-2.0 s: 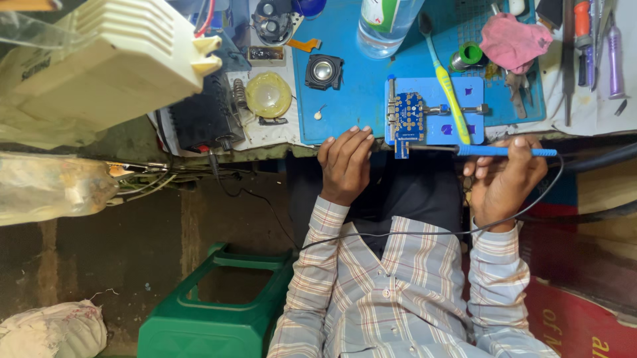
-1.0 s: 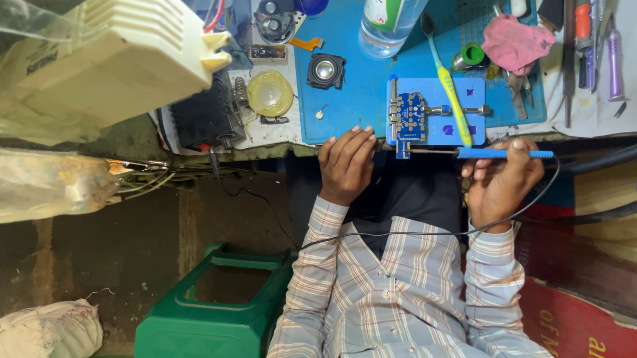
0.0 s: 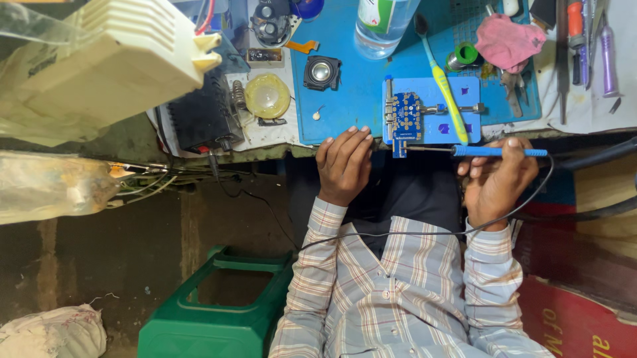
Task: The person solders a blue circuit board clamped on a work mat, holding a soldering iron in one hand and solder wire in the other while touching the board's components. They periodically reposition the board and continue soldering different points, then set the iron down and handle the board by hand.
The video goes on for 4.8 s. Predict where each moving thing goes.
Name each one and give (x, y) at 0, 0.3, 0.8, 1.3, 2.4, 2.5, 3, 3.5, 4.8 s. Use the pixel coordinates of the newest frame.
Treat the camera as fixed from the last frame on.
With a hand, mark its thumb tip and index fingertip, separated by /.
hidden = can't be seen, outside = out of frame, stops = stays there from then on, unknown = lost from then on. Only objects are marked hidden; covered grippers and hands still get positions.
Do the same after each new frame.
right hand: (516, 140)/(494, 157) (515, 141)/(495, 154) (514, 142)/(495, 153) (515, 142)/(497, 155) (513, 141)/(495, 153) (513, 146)/(493, 157) (510, 142)/(491, 153) (510, 139)/(489, 152) (509, 133)/(490, 144)

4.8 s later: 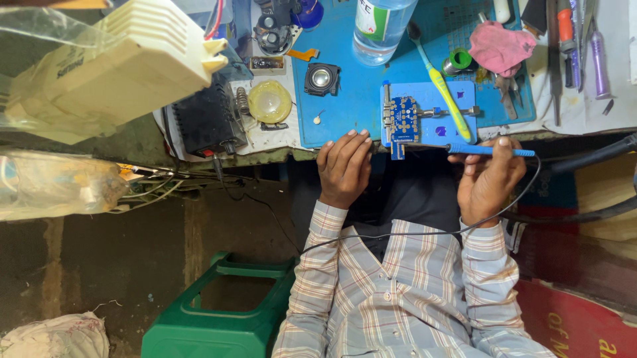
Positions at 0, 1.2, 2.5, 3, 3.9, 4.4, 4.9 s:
blue soldering iron: (471, 149) (344, 129) (332, 112) (326, 107) (318, 108) (327, 107) (464, 182)
left hand: (366, 150)/(368, 139) (384, 217)/(377, 197) (391, 216)/(382, 197) (391, 217)/(383, 196) (395, 216)/(386, 195) (394, 216)/(385, 196) (389, 222)/(379, 209)
right hand: (507, 136)/(489, 147) (348, 135)/(351, 123) (333, 117)/(334, 105) (327, 112)/(329, 100) (321, 114)/(323, 103) (332, 113)/(334, 101) (481, 192)/(477, 177)

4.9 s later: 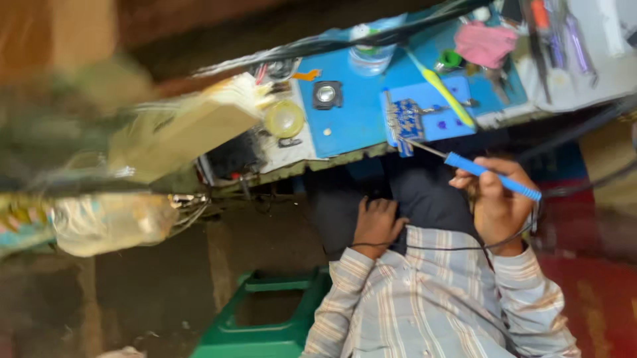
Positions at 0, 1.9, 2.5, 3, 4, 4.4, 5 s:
blue soldering iron: (472, 168) hidden (475, 151) (473, 150) (479, 160) (515, 159) (473, 162)
left hand: (406, 217)/(394, 207) (346, 87)/(344, 84) (378, 165)/(375, 158) (384, 149)/(381, 135) (383, 159)/(371, 133) (379, 161)/(367, 136) (385, 160)/(370, 134)
right hand: (489, 174)/(483, 161) (454, 24)/(444, 24) (499, 140)/(488, 142) (489, 139)/(481, 143) (487, 150)/(481, 152) (484, 151)/(481, 152) (489, 151)/(489, 153)

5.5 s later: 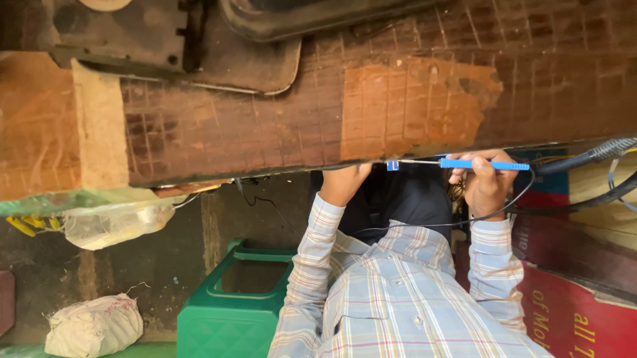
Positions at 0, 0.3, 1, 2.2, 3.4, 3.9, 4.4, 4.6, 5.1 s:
blue soldering iron: (462, 164) (462, 167) (462, 166) (462, 166) (460, 161) (480, 151) (504, 64) (483, 70) (460, 72)
left hand: (372, 152)/(365, 128) (373, 150)/(367, 129) (372, 150)/(367, 134) (372, 151)/(367, 137) (379, 139)/(378, 133) (377, 135)/(373, 134) (367, 44)/(367, 27) outside outside
right hand: (479, 157)/(471, 158) (478, 160)/(471, 165) (477, 160)/(471, 163) (477, 160)/(471, 163) (476, 155)/(468, 157) (506, 143)/(492, 143) (536, 96)/(528, 58) (500, 95)/(501, 55) (469, 87)/(468, 52)

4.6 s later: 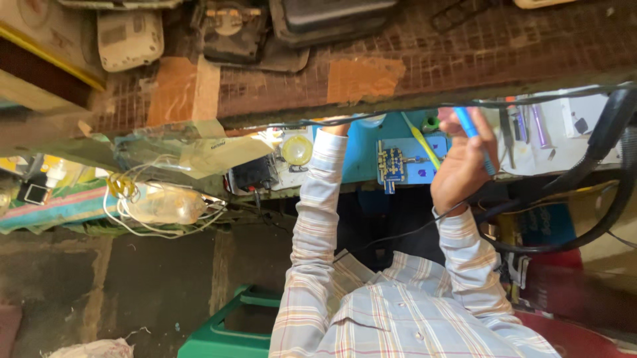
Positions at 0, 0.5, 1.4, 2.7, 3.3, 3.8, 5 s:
blue soldering iron: (463, 117) (445, 120) (472, 141) (488, 193) (456, 212) (454, 219) (448, 219)
left hand: (374, 63)/(376, 52) (366, 53)/(370, 42) (339, 111)/(338, 100) (378, 180)/(378, 170) (379, 178)/(377, 170) (384, 176)/(380, 172) (383, 175)/(379, 172)
right hand: (479, 136)/(476, 107) (452, 131)/(450, 105) (488, 168)/(485, 143) (517, 201)/(498, 202) (465, 212)/(461, 211) (460, 217)/(458, 216) (453, 218)/(454, 215)

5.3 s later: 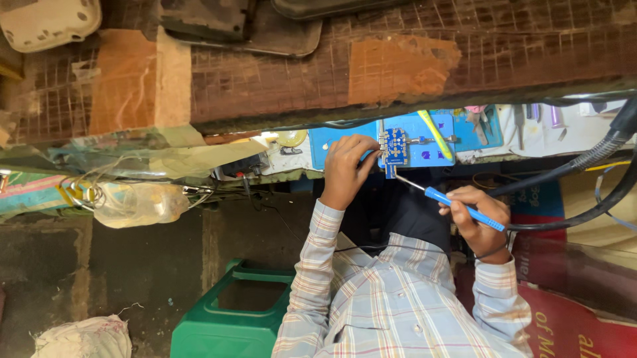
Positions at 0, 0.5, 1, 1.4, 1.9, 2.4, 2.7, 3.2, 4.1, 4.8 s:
blue soldering iron: (447, 202) (447, 204) (448, 205) (447, 201) (446, 199) (495, 201) (488, 197) (484, 197) (468, 199) (472, 204)
right hand: (454, 201)/(453, 199) (454, 201)/(455, 200) (455, 205)/(454, 204) (453, 201)/(453, 200) (454, 200)/(452, 197) (504, 206)/(506, 200) (492, 198)/(495, 196) (485, 200)/(491, 198) (465, 203)/(473, 200) (475, 211)/(479, 205)

